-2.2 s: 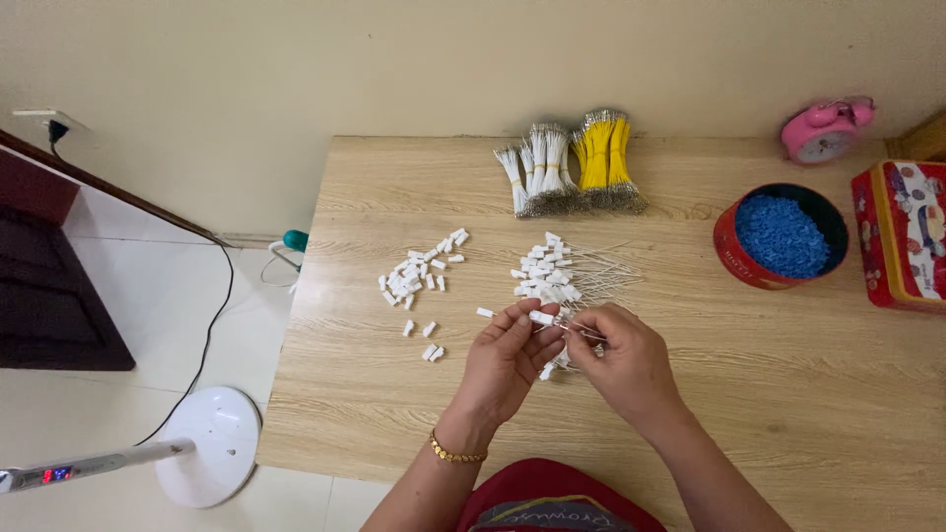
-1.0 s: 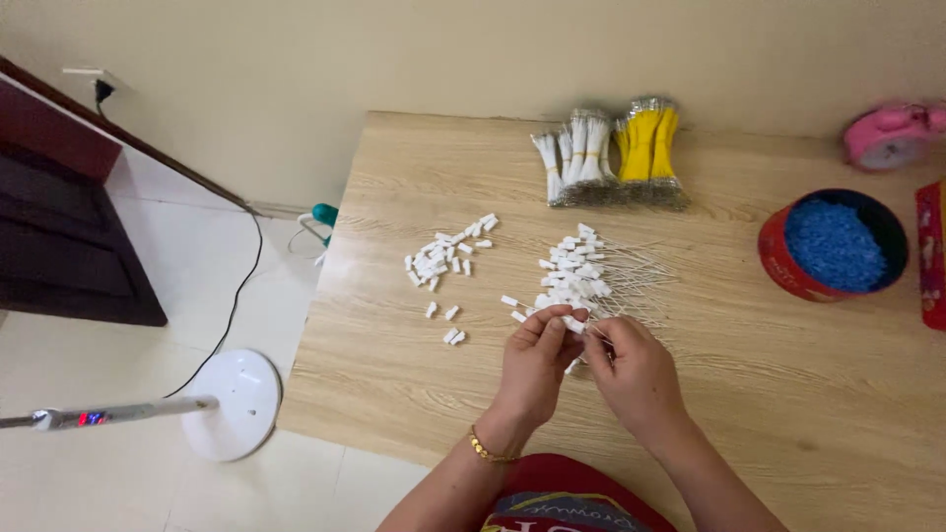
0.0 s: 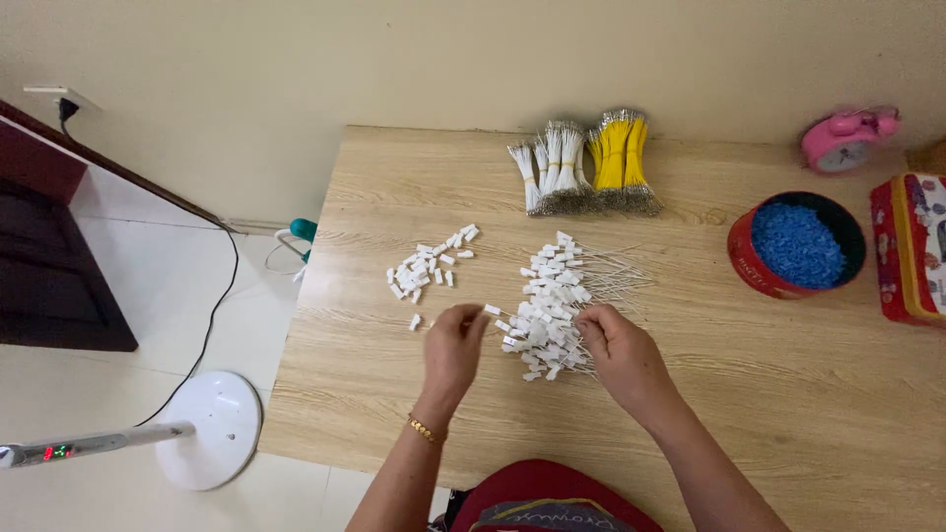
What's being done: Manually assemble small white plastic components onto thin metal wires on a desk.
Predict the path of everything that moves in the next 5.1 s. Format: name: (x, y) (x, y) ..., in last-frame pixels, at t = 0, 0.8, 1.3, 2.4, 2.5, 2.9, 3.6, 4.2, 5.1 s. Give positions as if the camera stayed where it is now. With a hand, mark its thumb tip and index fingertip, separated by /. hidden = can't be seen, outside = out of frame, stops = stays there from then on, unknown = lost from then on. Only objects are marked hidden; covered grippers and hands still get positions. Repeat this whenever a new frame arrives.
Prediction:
bundle of yellow wires: (634, 154) (634, 154) (634, 154) (634, 154) (634, 154) (634, 154) (640, 125) (635, 128) (594, 256)
pile of white wires with connectors: (565, 303) (565, 303) (565, 303) (567, 299) (566, 288) (572, 266) (581, 268) stops
white connector on a wire: (492, 309) (492, 309) (492, 309) (492, 309) (492, 309) (496, 283) (491, 262) stops
left hand: (489, 320)/(482, 313) (526, 302)/(532, 301) (541, 310)/(546, 312) (536, 346)/(528, 347) (532, 341)/(526, 340) (532, 318)/(498, 292) (520, 318)/(502, 294) (514, 311)/(498, 294) (555, 269)/(539, 226)
right hand: (580, 327)/(576, 327) (582, 333)/(581, 328) (577, 331)/(576, 327) (561, 360)/(561, 337) (549, 366)/(560, 324) (556, 344)/(561, 299) (611, 145)/(631, 160) (632, 124)/(629, 128) (622, 274)/(621, 249)

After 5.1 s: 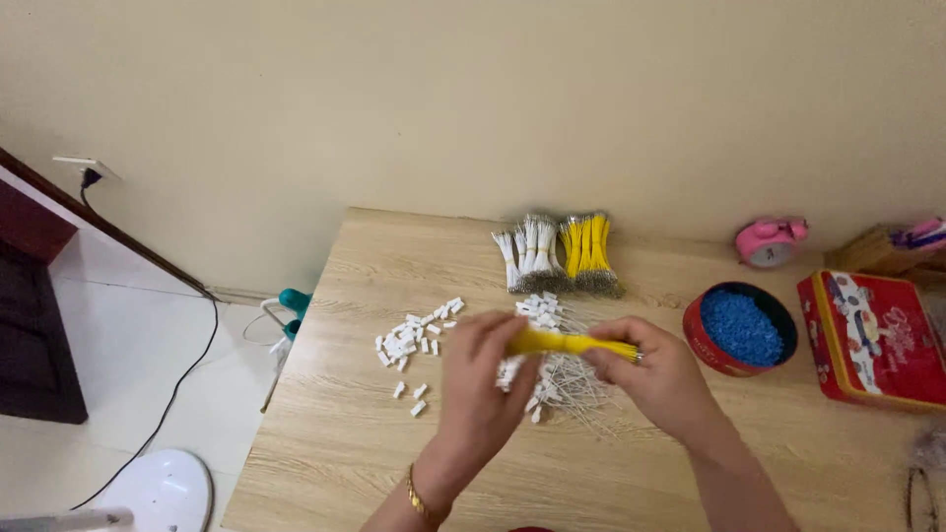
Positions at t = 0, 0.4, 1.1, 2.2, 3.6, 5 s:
bundle of yellow wires: (569, 343) (537, 340) (558, 383) (533, 357) (540, 365) (533, 349)
left hand: (538, 354)/(526, 317) (556, 363)/(568, 346) (549, 423)/(556, 422) (529, 388)/(533, 355) (535, 396)/(536, 356) (526, 380)/(529, 341)
right hand: (592, 359)/(590, 337) (567, 390)/(565, 366) (586, 381)/(600, 332) (574, 403)/(566, 375) (575, 381)/(570, 384) (581, 379)/(571, 382)

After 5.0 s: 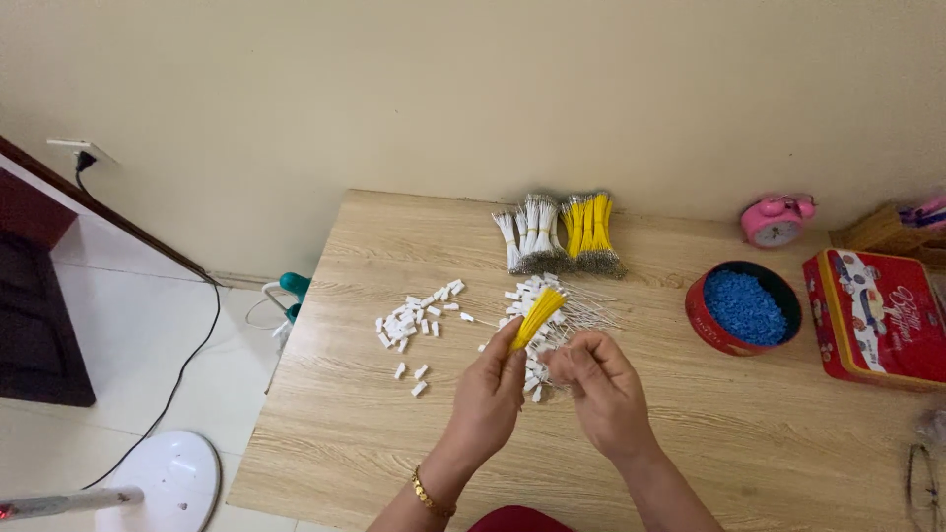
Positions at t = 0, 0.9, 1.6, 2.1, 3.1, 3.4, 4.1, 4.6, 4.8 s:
bundle of yellow wires: (529, 327) (519, 335) (560, 397) (512, 384) (702, 408) (713, 417) (728, 453) stops
small bunch of yellow wires: hidden hidden hidden hidden hidden hidden (750, 407) (783, 405) (744, 396)
left hand: (523, 357)/(525, 319) (511, 356)/(518, 323) (533, 416)/(557, 392) (500, 409)/(506, 387) (505, 419)/(495, 390) (499, 442)/(492, 418) (528, 440)/(523, 415) (500, 382)/(497, 369) (462, 341)/(463, 325)
right hand: (577, 354)/(567, 358) (564, 355)/(561, 358) (604, 308)/(600, 312) (640, 268)/(642, 265) (699, 422)/(705, 416) (710, 437)/(721, 414) (753, 420)/(751, 413) (780, 414)/(766, 407) (733, 405)/(722, 398)

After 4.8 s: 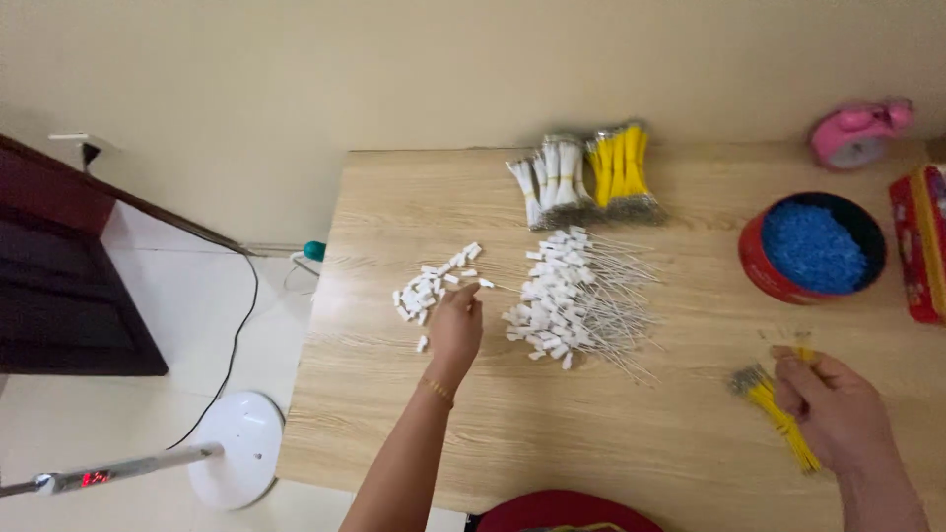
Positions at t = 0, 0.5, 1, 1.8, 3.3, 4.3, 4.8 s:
small bunch of yellow wires: (804, 355) (686, 337) (650, 329) (586, 381) (565, 414) (554, 407) (639, 371)
white connector on a wire: (486, 282) (494, 295) (505, 313) (542, 388) (541, 423) (539, 415) hidden
left hand: (475, 305)/(476, 287) (480, 286)/(480, 284) (510, 322)/(516, 314) (529, 392)/(543, 377) (529, 423)/(541, 414) (527, 409)/(535, 405) (505, 408)/(508, 401)
right hand: (789, 365)/(776, 357) (668, 342)/(660, 344) (629, 347)/(620, 336) (578, 397)/(575, 389) (554, 426)/(564, 441) (550, 419)/(550, 424) (635, 379)/(620, 382)

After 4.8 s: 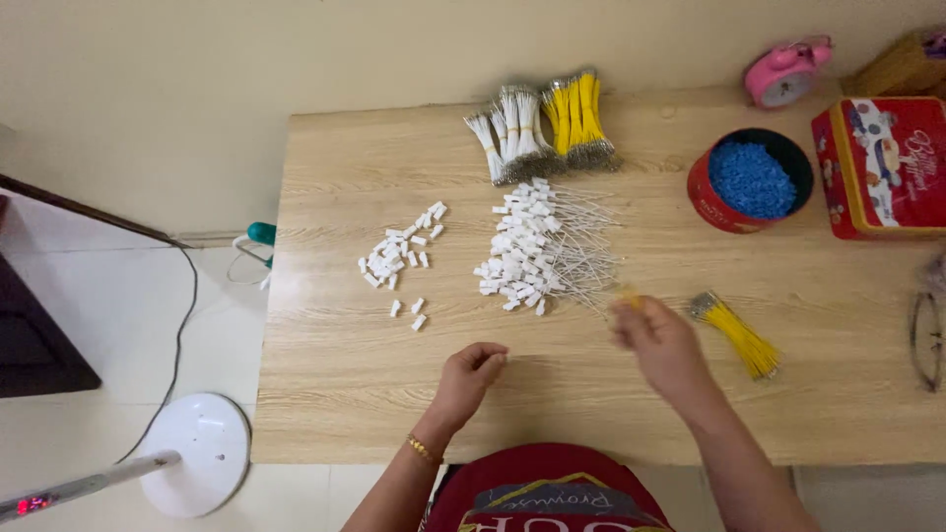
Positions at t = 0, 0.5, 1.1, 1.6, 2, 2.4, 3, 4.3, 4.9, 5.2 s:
small bunch of yellow wires: (631, 301) (620, 337) (596, 310) (570, 324) (571, 332) (563, 340) hidden (577, 314) (578, 320) (571, 320)
white connector on a wire: hidden hidden (516, 298) (513, 316) (518, 319) (522, 327) (485, 350) hidden hidden hidden
left hand: (502, 360)/(504, 354) (533, 315)/(527, 297) (524, 315)/(520, 292) (509, 322)/(516, 302) (517, 326)/(521, 305) (533, 337)/(536, 322) (492, 358)/(492, 345) (524, 309)/(528, 299) (508, 309)/(517, 298) (506, 308)/(518, 304)
right hand: (629, 309)/(614, 314) (598, 340)/(602, 343) (569, 323)/(577, 320) (557, 338)/(556, 315) (555, 342)/(544, 324) (556, 347)/(554, 333) (600, 332)/(589, 341) (557, 322)/(561, 312) (546, 333)/(551, 322) (546, 333)/(551, 327)

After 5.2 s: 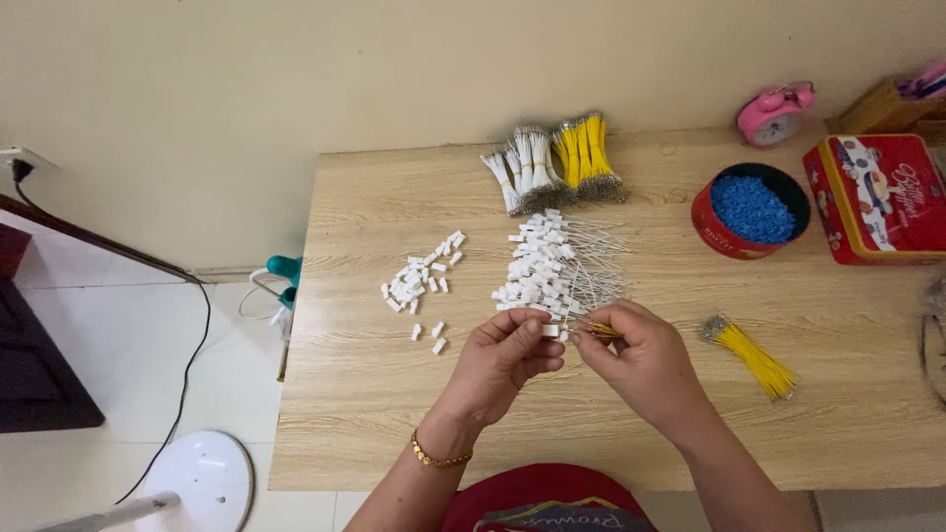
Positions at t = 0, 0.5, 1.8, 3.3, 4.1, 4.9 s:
small bunch of yellow wires: (600, 330) (593, 327) (665, 311) (583, 324) stops
left hand: (536, 321)/(545, 318) (541, 325)/(547, 324) (511, 361)/(506, 353) (546, 323)/(551, 318) (551, 326)/(555, 325) (541, 318)/(546, 317)
right hand: (577, 342)/(581, 337) (574, 336)/(573, 338) (659, 313)/(647, 319) (578, 328)/(575, 343) (571, 334)/(569, 332) (577, 337)/(572, 337)

